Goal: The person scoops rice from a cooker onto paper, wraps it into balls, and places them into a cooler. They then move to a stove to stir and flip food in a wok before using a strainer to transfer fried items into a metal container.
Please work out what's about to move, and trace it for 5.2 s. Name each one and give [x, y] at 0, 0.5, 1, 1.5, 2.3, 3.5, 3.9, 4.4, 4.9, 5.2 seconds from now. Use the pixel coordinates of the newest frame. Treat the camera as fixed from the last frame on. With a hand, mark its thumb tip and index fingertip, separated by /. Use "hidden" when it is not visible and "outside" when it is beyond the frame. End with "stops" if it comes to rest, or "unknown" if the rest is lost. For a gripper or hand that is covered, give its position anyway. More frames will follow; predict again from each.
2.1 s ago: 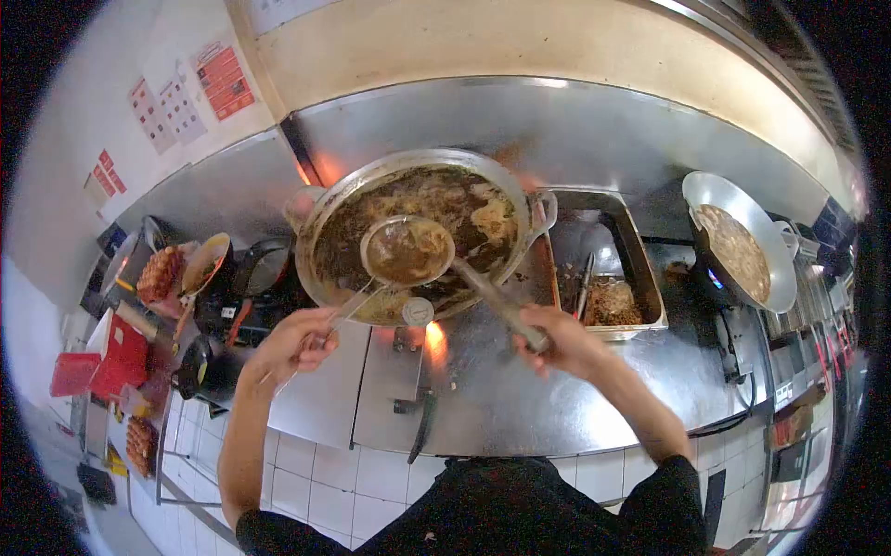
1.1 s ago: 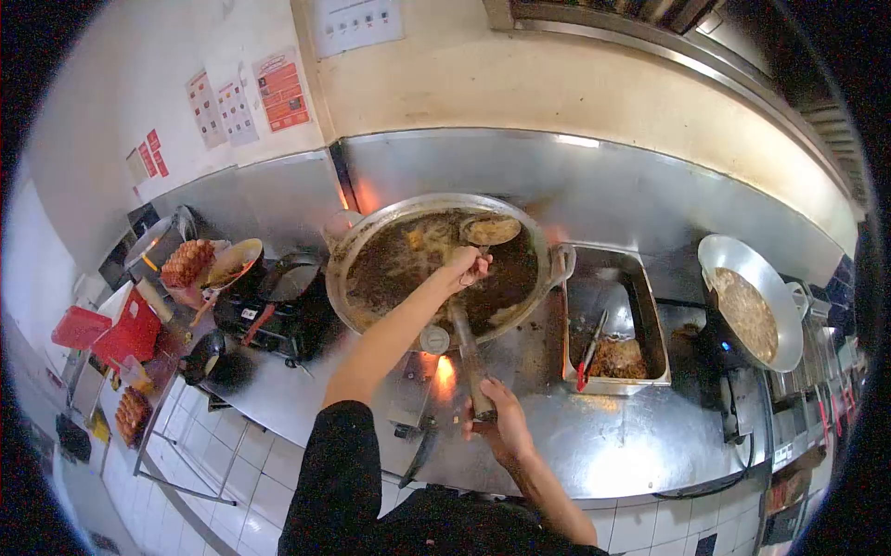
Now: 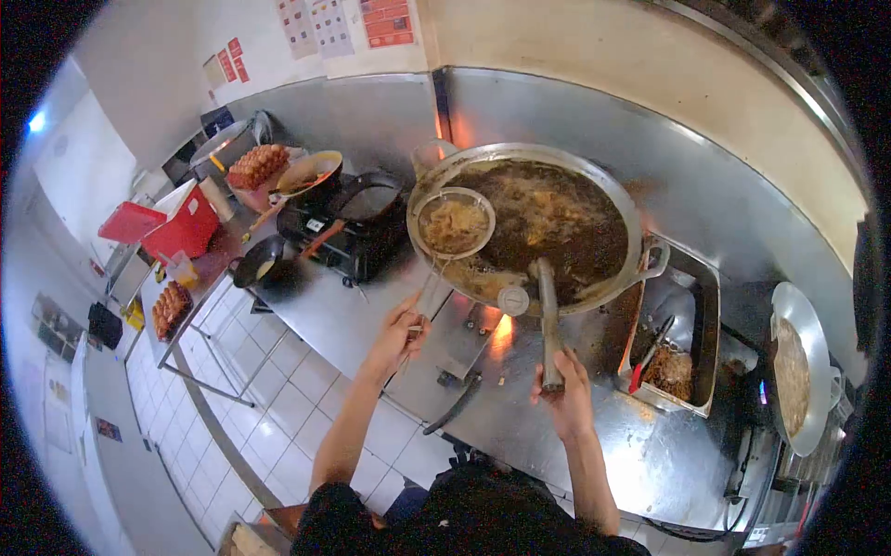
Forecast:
round wire mesh strainer: [454, 227] [563, 203] [705, 382] [703, 373] [460, 180] [468, 228] [476, 227] [491, 212] [775, 332] [700, 374]
large skimmer with thick long handle: [547, 289] [546, 294] [546, 294] [546, 294] [546, 294] [550, 291] [559, 300] [555, 305] [559, 314] [559, 314]
left hand: [416, 313]/[419, 294] [506, 334]/[499, 302] [650, 429]/[664, 405] [639, 435]/[653, 408] [415, 248]/[420, 220] [439, 304]/[448, 291] [447, 311]/[455, 297] [458, 300]/[466, 289] [708, 416]/[717, 399] [646, 436]/[656, 413]
right hand: [561, 352]/[550, 349] [608, 458]/[600, 453] [648, 545]/[643, 541] [659, 522]/[653, 519] [567, 372]/[525, 375] [560, 368]/[537, 354] [562, 377]/[541, 368] [584, 378]/[551, 371] [635, 522]/[628, 516] outside/[645, 555]

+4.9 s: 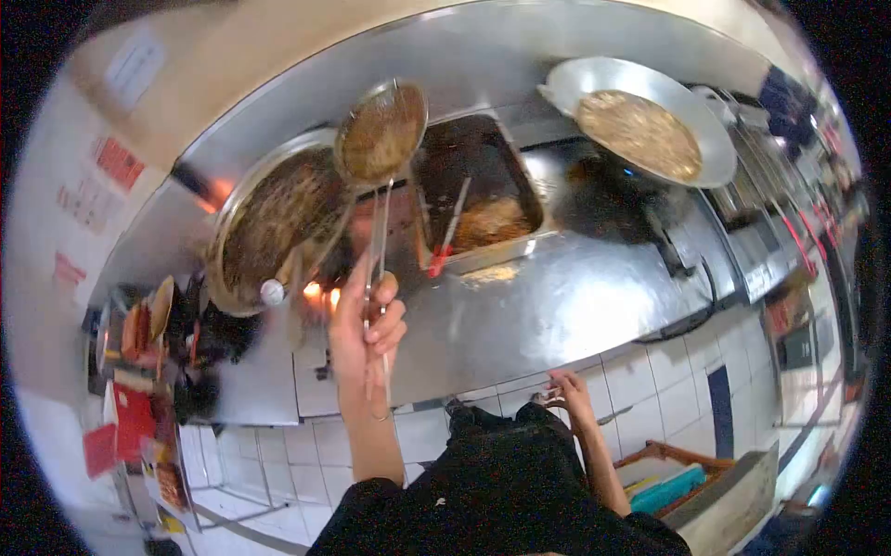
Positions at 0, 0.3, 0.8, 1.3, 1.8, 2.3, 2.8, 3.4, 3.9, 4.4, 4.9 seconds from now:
round wire mesh strainer: [381, 136] [488, 209] [485, 213] [469, 206] [476, 197] [478, 196] [463, 199] [478, 197] [481, 196] [487, 119] [195, 172]
left hand: [355, 275]/[377, 247] [479, 300]/[471, 275] [479, 310]/[473, 283] [476, 301]/[465, 279] [507, 292]/[491, 270] [517, 288]/[501, 267] [505, 295]/[486, 275] [506, 296]/[491, 273] [509, 291]/[497, 273] [505, 245]/[498, 218] [207, 252]/[205, 230]
right hand: [559, 376]/[550, 374] [628, 394]/[619, 392] [666, 314]/[655, 317] [694, 271]/[687, 279] [689, 274]/[683, 282] [694, 270]/[685, 278] [698, 289]/[690, 296] [680, 339]/[672, 344] [657, 398]/[649, 401] [643, 363]/[637, 366] [565, 386]/[565, 393]

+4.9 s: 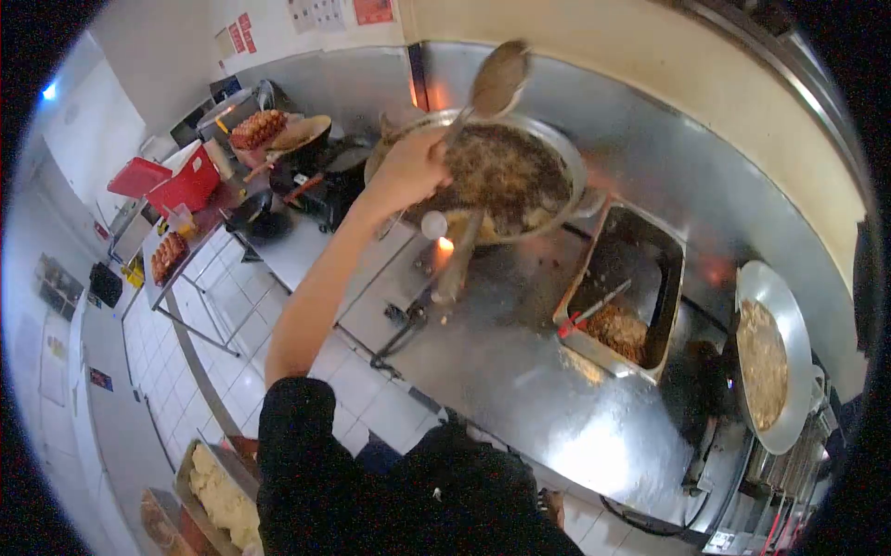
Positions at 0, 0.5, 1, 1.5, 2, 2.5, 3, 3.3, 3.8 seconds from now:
round wire mesh strainer: [497, 83] [410, 182] [395, 155] [445, 128] [501, 117] [492, 164] [524, 181] [539, 149] [550, 101]
large skimmer with thick long handle: [466, 239] [466, 239] [467, 226] [474, 226] [480, 227] [465, 222] [457, 238] stops
left hand: [445, 151]/[454, 132] [362, 216]/[365, 222] [373, 178]/[376, 183] [431, 144]/[433, 150] [473, 142]/[478, 148] [427, 180]/[437, 175] [490, 191]/[488, 201] [523, 163]/[524, 172] [542, 121]/[548, 128]
right hand: [544, 489]/[537, 494] [507, 337]/[475, 351] [441, 260]/[435, 260] [443, 259]/[435, 260] [454, 258]/[446, 261] [435, 257]/[418, 258] [513, 377]/[491, 372] [553, 408]/[538, 398] [593, 466]/[584, 461]

